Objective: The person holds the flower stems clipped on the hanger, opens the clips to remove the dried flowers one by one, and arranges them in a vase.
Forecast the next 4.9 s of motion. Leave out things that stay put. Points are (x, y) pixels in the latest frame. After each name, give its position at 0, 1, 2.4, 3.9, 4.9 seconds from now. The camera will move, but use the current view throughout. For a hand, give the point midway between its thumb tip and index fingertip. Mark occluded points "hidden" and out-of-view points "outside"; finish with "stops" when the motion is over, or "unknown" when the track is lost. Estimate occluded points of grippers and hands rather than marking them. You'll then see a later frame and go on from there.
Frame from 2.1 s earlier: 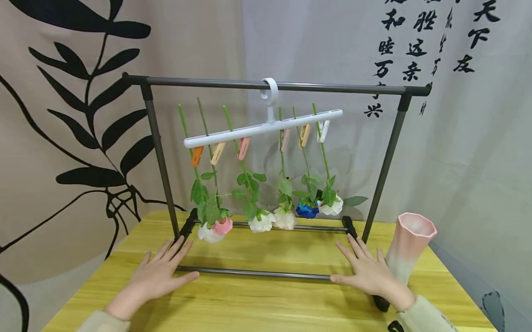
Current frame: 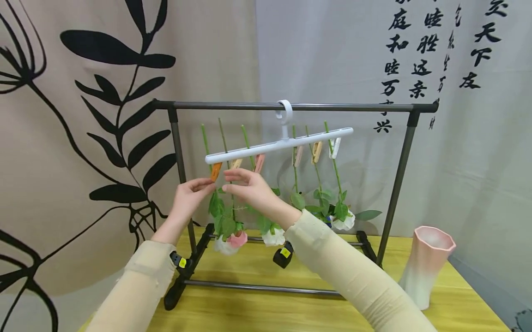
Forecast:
large white rose: (217, 205) (208, 205) (201, 215) (187, 228) (242, 265)
left hand: (210, 182) (203, 176) (195, 189) (181, 199) (242, 234)
right hand: (218, 179) (212, 157) (211, 157) (219, 214) (241, 213)

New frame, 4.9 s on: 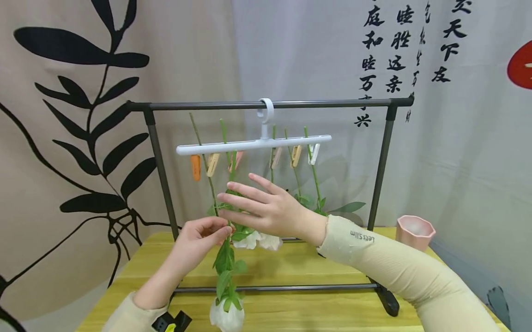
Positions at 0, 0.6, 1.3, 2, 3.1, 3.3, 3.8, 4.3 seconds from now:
large white rose: (225, 258) (227, 263) (243, 255) (272, 225) (369, 134) (380, 132) (405, 141) (396, 161)
left hand: (227, 229) (234, 235) (228, 221) (199, 183) (208, 172) stops
right hand: (224, 209) (232, 212) (255, 203) (316, 177) (375, 175) (380, 176) (398, 187) (403, 207)

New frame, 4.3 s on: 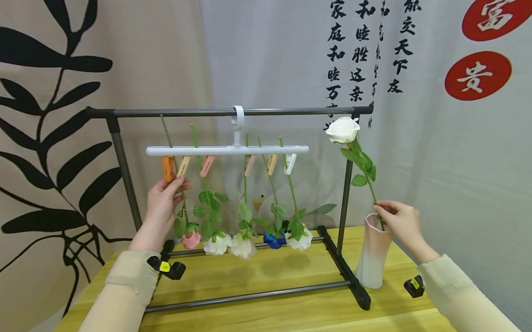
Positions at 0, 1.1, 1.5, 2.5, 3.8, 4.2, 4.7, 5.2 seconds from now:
large white rose: (361, 163) (355, 178) (341, 180) (345, 184) (366, 207) stops
right hand: (369, 205) (370, 218) (365, 219) (360, 197) (369, 219) (370, 215) (374, 188) (287, 200)

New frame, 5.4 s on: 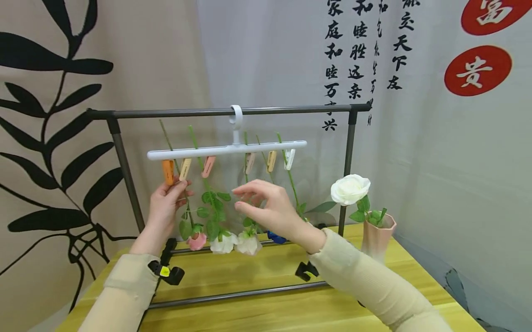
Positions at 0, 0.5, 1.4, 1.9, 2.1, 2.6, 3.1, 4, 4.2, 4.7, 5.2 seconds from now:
pink rose: (187, 199) (187, 199) (191, 202) (192, 211) (193, 219) (197, 236) (201, 247) (212, 257) (220, 257) (224, 259) (226, 261)
left hand: (181, 179) (182, 184) (182, 189) (184, 199) (187, 208) (192, 228) (194, 236) (209, 231) (217, 230) (223, 235) (226, 241)
right hand: (230, 198) (190, 172) (179, 161) (180, 163) (181, 164) (182, 162) (180, 161) (217, 207) (221, 214) (219, 223) (220, 224)

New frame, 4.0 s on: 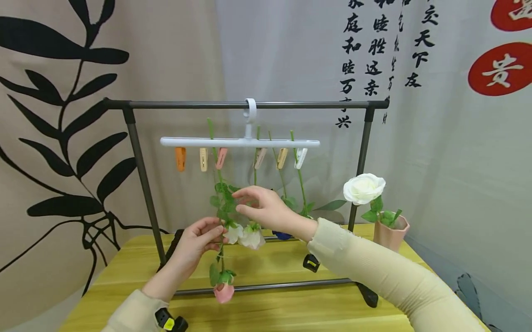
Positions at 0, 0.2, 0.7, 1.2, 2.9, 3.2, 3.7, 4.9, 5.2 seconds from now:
pink rose: (222, 251) (230, 251) (234, 254) (237, 256) (259, 158) (305, 108) (357, 97) (407, 166) (400, 179)
left hand: (220, 225) (227, 224) (234, 230) (237, 236) (215, 169) (214, 165) stops
right hand: (229, 202) (233, 209) (230, 218) (232, 219) (307, 153) (336, 131) (372, 136) (396, 196) (394, 206)

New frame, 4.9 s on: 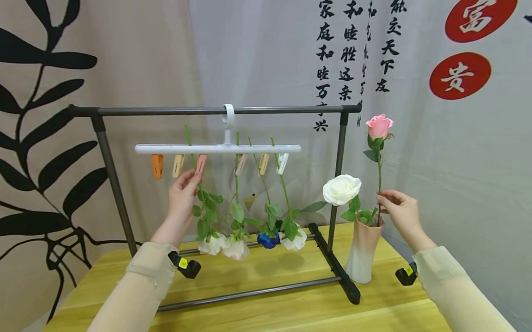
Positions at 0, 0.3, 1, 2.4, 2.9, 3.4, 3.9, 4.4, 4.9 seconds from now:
pink rose: (380, 166) (375, 178) (370, 197) stops
smaller white rose: (205, 200) (205, 200) (205, 200) (205, 200) (205, 200) (208, 206) (208, 212) (208, 238) (205, 251)
left hand: (195, 171) (192, 171) (192, 172) (196, 176) (197, 178) (196, 179) (200, 189) (202, 210) (200, 225)
right hand: (371, 195) (370, 205) (369, 212) (258, 169) (207, 161) (196, 160) stops

